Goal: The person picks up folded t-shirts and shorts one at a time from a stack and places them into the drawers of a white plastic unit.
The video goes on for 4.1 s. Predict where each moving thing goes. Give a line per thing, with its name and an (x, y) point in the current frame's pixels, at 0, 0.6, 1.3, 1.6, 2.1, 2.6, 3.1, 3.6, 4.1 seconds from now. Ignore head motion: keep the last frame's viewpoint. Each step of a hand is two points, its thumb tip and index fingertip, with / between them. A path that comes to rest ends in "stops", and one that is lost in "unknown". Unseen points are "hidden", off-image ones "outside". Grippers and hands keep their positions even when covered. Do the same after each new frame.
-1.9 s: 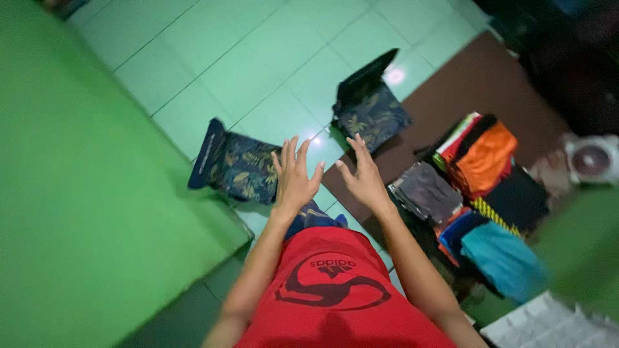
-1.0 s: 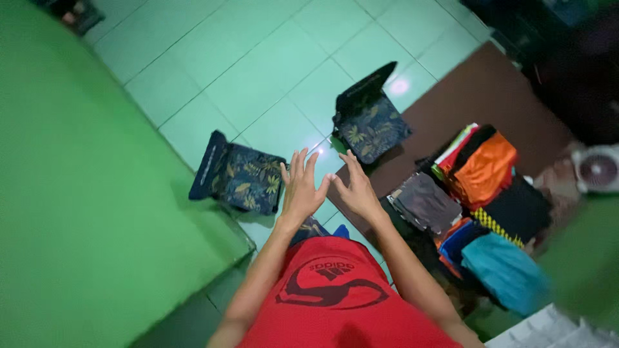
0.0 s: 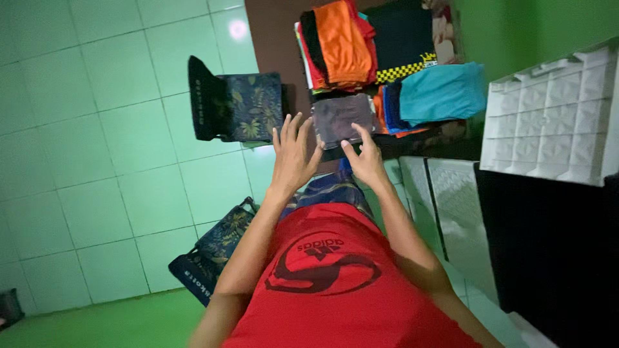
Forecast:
black t-shirt with yellow checkered stripe: (401, 41) (401, 41) (463, 51) (450, 52) (522, 20) (476, 109) (580, 143) outside outside
left hand: (321, 146)/(309, 119) (406, 157)/(394, 133) (412, 170)/(399, 150) (415, 171)/(401, 149) (417, 157)/(404, 142) (370, 101)/(391, 92) (380, 121)/(399, 115) (385, 90)/(411, 84) (526, 63)/(524, 74)
right hand: (345, 144)/(355, 126) (397, 115)/(389, 117) (404, 92)/(394, 99) (412, 88)/(399, 98) (458, 35)/(447, 37) (403, 178)/(394, 176) (487, 105)/(454, 94) (503, 127)/(484, 116) outside/(603, 119)

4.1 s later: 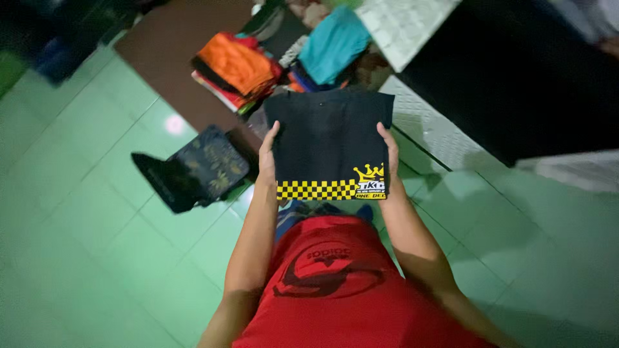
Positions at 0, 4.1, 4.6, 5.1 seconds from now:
black t-shirt with yellow checkered stripe: (330, 145) outside outside outside
left hand: (278, 122)/(295, 121) outside unknown

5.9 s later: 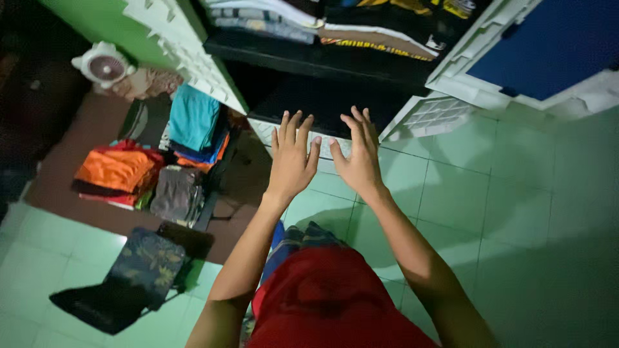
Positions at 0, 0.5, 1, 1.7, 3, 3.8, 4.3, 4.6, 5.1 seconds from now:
left hand: (317, 142)/(309, 117) (250, 236)/(238, 216) (185, 334)/(166, 319) outside (167, 307)/(147, 324) (170, 303)/(153, 320) (164, 295)/(145, 308) (154, 285)/(130, 293) (165, 278)/(140, 277)
right hand: (331, 141)/(343, 116) (275, 224)/(277, 200) (198, 318)/(192, 296) (171, 344)/(164, 326) (155, 292)/(142, 288) (154, 297)/(143, 292) (158, 287)/(145, 281) (161, 264)/(151, 256) (173, 261)/(167, 250)

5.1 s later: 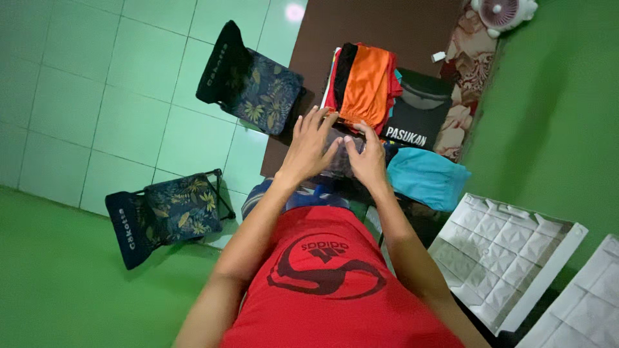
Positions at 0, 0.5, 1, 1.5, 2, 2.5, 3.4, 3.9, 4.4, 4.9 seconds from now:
dark PASUKAN t-shirt: (418, 112) (418, 112) (405, 97) (407, 89) (446, 64) (393, 120) outside outside outside outside
left hand: (338, 142)/(334, 113) (345, 141)/(342, 115) (330, 150)/(330, 126) (326, 155)/(326, 132) (344, 146)/(343, 131) (393, 89)/(404, 95) outside outside outside outside
right hand: (348, 138)/(357, 125) (364, 137)/(367, 132) (394, 112)/(385, 113) (411, 99)/(402, 99) (477, 83)/(470, 71) (364, 175)/(365, 168) outside outside outside outside

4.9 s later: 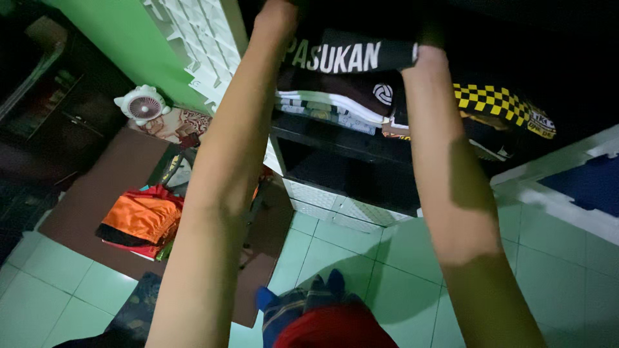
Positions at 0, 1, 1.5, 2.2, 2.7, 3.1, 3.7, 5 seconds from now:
grey V-neck t-shirt: (174, 169) (174, 169) (174, 169) (174, 169) (174, 169) (244, 260) (246, 249) (249, 336)
left hand: (315, 7)/(307, 13) (327, 85)/(320, 56) (250, 292)/(235, 271) outside outside/(221, 342) outside/(218, 347) outside outside/(205, 345)
right hand: outside (347, 68)/(354, 49) (261, 288)/(263, 264) (244, 315)/(244, 306) (241, 275)/(244, 271) (239, 270)/(246, 272) (239, 253)/(243, 257) (250, 338)/(236, 325)

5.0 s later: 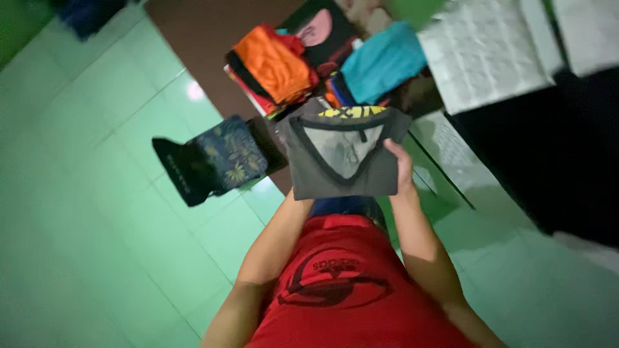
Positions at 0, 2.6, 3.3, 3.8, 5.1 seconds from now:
left hand: (314, 122)/(339, 119) outside (399, 93)/(394, 69) (322, 134)/(313, 114) (302, 138)/(295, 127)
right hand: (392, 135)/(372, 122) outside (410, 93)/(420, 76) (337, 125)/(342, 112) (320, 119)/(322, 124)

